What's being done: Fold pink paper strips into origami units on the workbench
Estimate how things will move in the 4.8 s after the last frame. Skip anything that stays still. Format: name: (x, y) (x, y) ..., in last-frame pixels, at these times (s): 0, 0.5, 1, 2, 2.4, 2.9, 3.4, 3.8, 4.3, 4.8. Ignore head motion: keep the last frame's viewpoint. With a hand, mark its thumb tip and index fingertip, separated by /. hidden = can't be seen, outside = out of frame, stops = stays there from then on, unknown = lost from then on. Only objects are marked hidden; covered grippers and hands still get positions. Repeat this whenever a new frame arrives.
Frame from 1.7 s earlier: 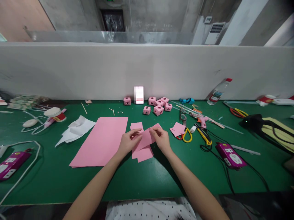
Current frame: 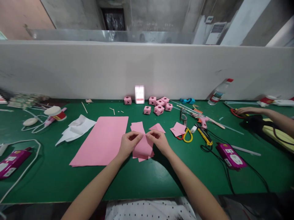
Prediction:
pink paper strip: (143, 146) (142, 146) (142, 148) (142, 150) (143, 150) (141, 150) (141, 146) (140, 147) (142, 142) (143, 140)
right hand: (147, 135)/(146, 137) (146, 135)/(145, 135) (146, 135)/(145, 134) (146, 134)/(145, 135) (146, 135)/(145, 135) (147, 133)/(146, 135) (148, 132)/(148, 133) (148, 132)/(147, 134) (151, 129)/(150, 132) (154, 127)/(153, 129)

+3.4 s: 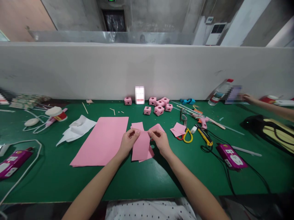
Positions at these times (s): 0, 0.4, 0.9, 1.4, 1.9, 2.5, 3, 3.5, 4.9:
pink paper strip: (141, 146) (140, 147) (142, 143) (143, 140) (142, 148) (140, 150) (141, 151) (141, 151) (144, 151)
left hand: (140, 132)/(140, 134) (139, 132)/(139, 136) (140, 131)/(142, 135) (140, 133)/(145, 133) (141, 138)/(144, 133) (142, 139)/(144, 136) (142, 137)/(143, 135) (141, 136)/(143, 137) (144, 138)/(146, 138)
right hand: (148, 132)/(148, 133) (148, 132)/(147, 134) (151, 130)/(150, 132) (154, 127)/(153, 129) (148, 132)/(147, 134) (146, 136)/(146, 136) stops

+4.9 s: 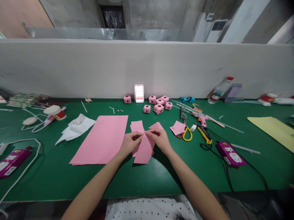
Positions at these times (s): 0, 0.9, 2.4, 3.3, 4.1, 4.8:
pink paper strip: (144, 149) (145, 150) (145, 142) (145, 140) (145, 144) (143, 154)
right hand: (146, 133)/(146, 134) (146, 133)/(146, 135) (152, 128)/(150, 129) (152, 128)/(151, 129) (149, 129)/(149, 131) (143, 136)/(144, 138)

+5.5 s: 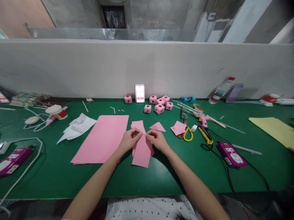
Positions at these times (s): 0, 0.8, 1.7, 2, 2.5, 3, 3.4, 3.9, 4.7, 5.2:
pink paper strip: (142, 150) (142, 148) (137, 144) (144, 146) (145, 152) (154, 141) (144, 147) (140, 151) (142, 147) (147, 154)
left hand: (142, 134)/(142, 136) (140, 132)/(139, 135) (137, 129)/(136, 132) (140, 132)/(140, 135) (141, 136)/(141, 137) (137, 132)/(137, 134) (142, 133)/(142, 136) (144, 135)/(143, 137) (142, 132)/(141, 134) (141, 138)/(141, 140)
right hand: (146, 136)/(146, 138) (151, 132)/(151, 134) (153, 131)/(153, 133) (148, 131)/(148, 133) (145, 136)/(143, 138) (156, 128)/(155, 131) (148, 132)/(146, 133) (146, 136)/(145, 136) (148, 131)/(148, 133) (145, 137)/(144, 139)

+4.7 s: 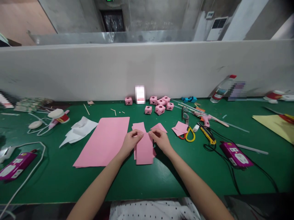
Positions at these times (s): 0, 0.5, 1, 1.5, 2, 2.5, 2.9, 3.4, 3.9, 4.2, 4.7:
pink paper strip: (144, 149) (150, 156) (154, 142) (146, 152) (144, 148) (148, 151) (150, 153) (149, 145) (144, 150) (144, 146) (143, 146)
right hand: (150, 132)/(150, 134) (147, 138)/(146, 140) (156, 128)/(155, 131) (149, 137)/(148, 137) (153, 134)/(153, 135) (148, 134)/(147, 137) (147, 136)/(146, 139) (152, 131)/(150, 133) (152, 134)/(151, 135) (153, 131)/(152, 131) (153, 132)/(152, 132)

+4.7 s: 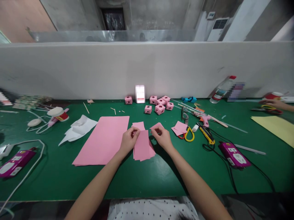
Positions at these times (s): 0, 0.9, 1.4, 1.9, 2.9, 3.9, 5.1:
pink paper strip: (142, 145) (145, 148) (145, 150) (149, 144) (142, 146) (143, 145) (145, 147)
right hand: (152, 131)/(151, 132) (148, 134)/(147, 135) (148, 135)/(146, 137) (153, 130)/(153, 132) (149, 132)/(149, 132) (154, 134)/(147, 131) (150, 132)/(149, 133)

